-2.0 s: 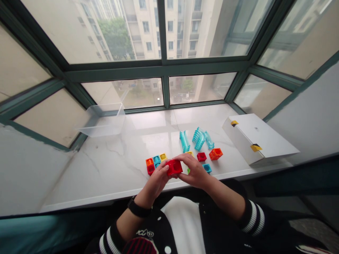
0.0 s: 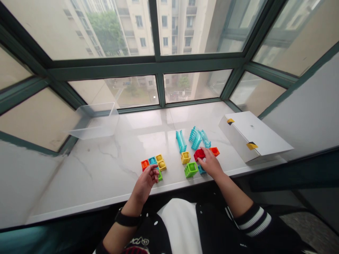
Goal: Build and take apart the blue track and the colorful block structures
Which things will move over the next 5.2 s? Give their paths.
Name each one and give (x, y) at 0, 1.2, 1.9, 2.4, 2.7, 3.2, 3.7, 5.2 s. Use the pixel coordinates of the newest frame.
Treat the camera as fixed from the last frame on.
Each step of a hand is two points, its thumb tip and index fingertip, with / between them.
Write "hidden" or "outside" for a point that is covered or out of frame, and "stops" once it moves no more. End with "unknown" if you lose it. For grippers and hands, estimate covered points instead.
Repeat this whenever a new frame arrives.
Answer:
right hand: (200, 157)/(199, 148) (198, 158)/(199, 149) (198, 158)/(199, 148) (197, 158)/(198, 148) (197, 158)/(197, 148) (198, 158)/(198, 148) (198, 159)/(198, 148) (207, 161)/(203, 149)

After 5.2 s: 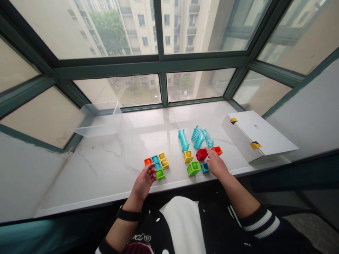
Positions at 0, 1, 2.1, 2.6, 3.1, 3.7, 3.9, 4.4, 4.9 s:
left hand: (150, 166)/(154, 166) (151, 166)/(155, 166) (152, 166)/(156, 167) (152, 166)/(156, 167) (152, 166)/(156, 166) (150, 166)/(155, 167) (148, 166)/(149, 165) (154, 177)/(159, 172) (158, 180)/(159, 180)
right hand: (209, 160)/(205, 148) (208, 158)/(202, 148) (206, 157)/(201, 149) (207, 158)/(201, 148) (207, 158)/(201, 147) (206, 158)/(203, 146) (204, 154)/(202, 147) (186, 158)/(180, 153) (169, 176)/(164, 167)

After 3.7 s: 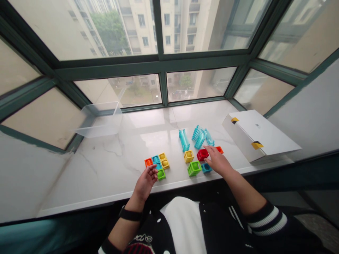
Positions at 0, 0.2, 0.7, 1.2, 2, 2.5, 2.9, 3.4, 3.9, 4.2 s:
yellow cube block: (165, 164) (165, 164) (165, 164) (165, 166) (165, 170) (168, 162) (187, 154) (195, 148) (191, 150) (189, 151)
left hand: (151, 166)/(156, 167) (148, 167)/(150, 165) (155, 178)/(160, 172) (158, 180)/(159, 180) (159, 182)/(159, 177) (169, 168)/(165, 157) (183, 162)/(182, 147) (187, 161)/(184, 150) (188, 161)/(187, 154) (186, 161)/(186, 155)
right hand: (206, 158)/(203, 146) (205, 155)/(202, 147) (187, 158)/(180, 154) (170, 176)/(165, 167) (168, 174)/(169, 173) (173, 165)/(173, 158) (193, 158)/(188, 149) (200, 151)/(196, 143) (196, 153)/(192, 145) (194, 154)/(190, 147)

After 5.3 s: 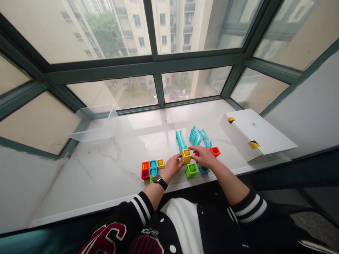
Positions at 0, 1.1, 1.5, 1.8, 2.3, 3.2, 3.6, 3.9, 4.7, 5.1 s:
yellow cube block: (160, 163) (160, 163) (160, 163) (160, 163) (160, 163) (160, 163) (161, 171) (161, 172) (166, 168) (173, 161)
left hand: (183, 163)/(184, 156) (145, 167)/(145, 164) (138, 176)/(138, 172) (143, 174)/(144, 170) (148, 177)/(149, 171) (154, 180)/(154, 176) (153, 180)/(152, 180) (153, 180)/(155, 171) (154, 169)/(157, 160) (172, 167)/(168, 158)
right hand: (192, 156)/(187, 148) (192, 156)/(187, 148) (193, 156)/(187, 148) (192, 156)/(187, 148) (192, 156)/(187, 147) (175, 171)/(165, 167) (163, 177)/(161, 164) (162, 177)/(163, 171) (169, 174)/(165, 161) (177, 169)/(175, 150)

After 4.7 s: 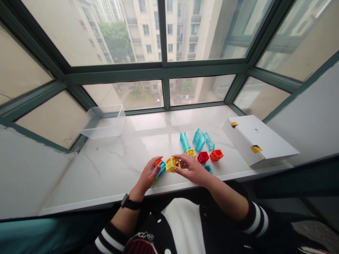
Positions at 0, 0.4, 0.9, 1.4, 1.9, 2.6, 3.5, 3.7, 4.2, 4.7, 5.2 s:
yellow cube block: (172, 164) (179, 158) (192, 151) (198, 145) (193, 149) stops
left hand: (160, 165)/(162, 158) (177, 164)/(174, 156) (192, 159)/(187, 150) (191, 159)/(188, 148) (190, 159)/(189, 152) (190, 159)/(189, 152) (190, 158)/(189, 151) (190, 158)/(189, 151) (155, 160)/(152, 155) (146, 172)/(145, 168) (155, 180)/(155, 171)
right hand: (175, 170)/(172, 158) (182, 165)/(181, 148) (194, 157)/(193, 145) (200, 151)/(199, 142) (196, 153)/(195, 144) (196, 154)/(194, 146) (196, 155)/(193, 147) (196, 156)/(193, 147) (196, 155)/(193, 147) (197, 155)/(193, 146) (208, 149)/(209, 135)

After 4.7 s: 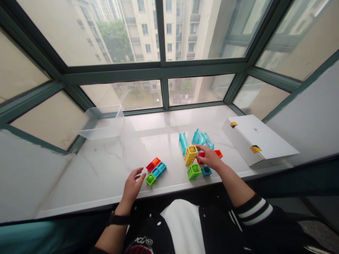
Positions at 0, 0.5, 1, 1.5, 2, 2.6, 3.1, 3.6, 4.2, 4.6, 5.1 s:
blue cube block: (162, 167) (162, 167) (165, 167) (168, 176) (168, 176) (169, 180) (173, 162) (172, 166) (200, 160) (219, 165) (209, 168)
joined red, orange, blue and green blocks: (154, 171) (154, 171) (158, 171) (161, 173) stops
left hand: (145, 173)/(143, 169) (154, 181)/(154, 173) (158, 182)/(160, 174) (159, 176)/(161, 168) (164, 172)/(170, 167) (162, 172)/(169, 167) (162, 170)/(166, 160) (173, 171)/(171, 163) (173, 174)/(174, 163) (164, 171)/(166, 165) (163, 173)/(165, 167)
right hand: (196, 156)/(193, 147) (207, 151)/(208, 136) (168, 186)/(161, 177) (172, 181)/(169, 174) (172, 182)/(170, 179) (173, 183)/(171, 182) (177, 168)/(179, 168) (176, 175)/(179, 156) (196, 167)/(201, 151) (216, 169)/(221, 158) (207, 172)/(210, 163)

